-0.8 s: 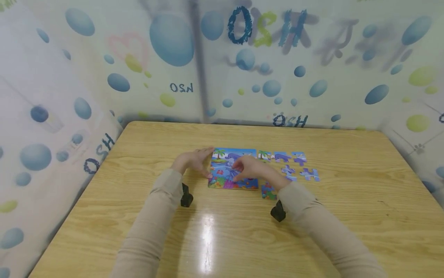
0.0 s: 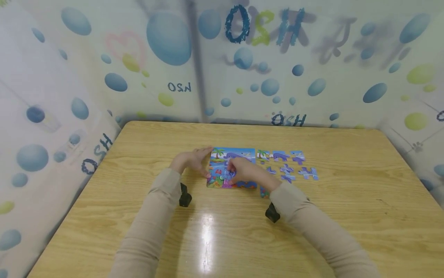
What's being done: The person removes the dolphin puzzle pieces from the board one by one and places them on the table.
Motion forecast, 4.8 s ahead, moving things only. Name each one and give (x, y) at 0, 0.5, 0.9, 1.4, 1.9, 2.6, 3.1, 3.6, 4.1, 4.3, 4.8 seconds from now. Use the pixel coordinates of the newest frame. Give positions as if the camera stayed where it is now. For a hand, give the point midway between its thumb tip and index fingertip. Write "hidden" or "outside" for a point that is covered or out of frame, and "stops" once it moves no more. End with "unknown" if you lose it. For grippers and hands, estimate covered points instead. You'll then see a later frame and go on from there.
blue puzzle piece with magenta coral: (230, 181) (230, 178) (230, 178) (234, 178) (246, 178) (264, 181) (278, 181) (287, 186) (292, 193) stops
right hand: (225, 178) (226, 176) (226, 176) (232, 175) (243, 174) (259, 176) (274, 178) (285, 184) (290, 189) (291, 190) (289, 186)

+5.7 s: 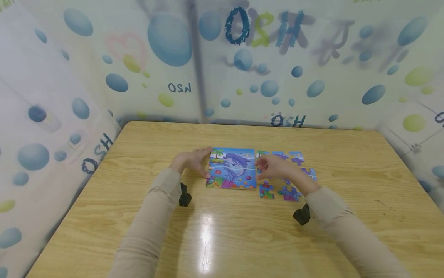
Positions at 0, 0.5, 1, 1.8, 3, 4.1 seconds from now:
blue corner puzzle piece with red fish: (248, 183) (248, 183) (248, 182) (249, 176) (286, 172) (313, 189)
right hand: (252, 173) (240, 173) (240, 176) (242, 173) (278, 170) (311, 185)

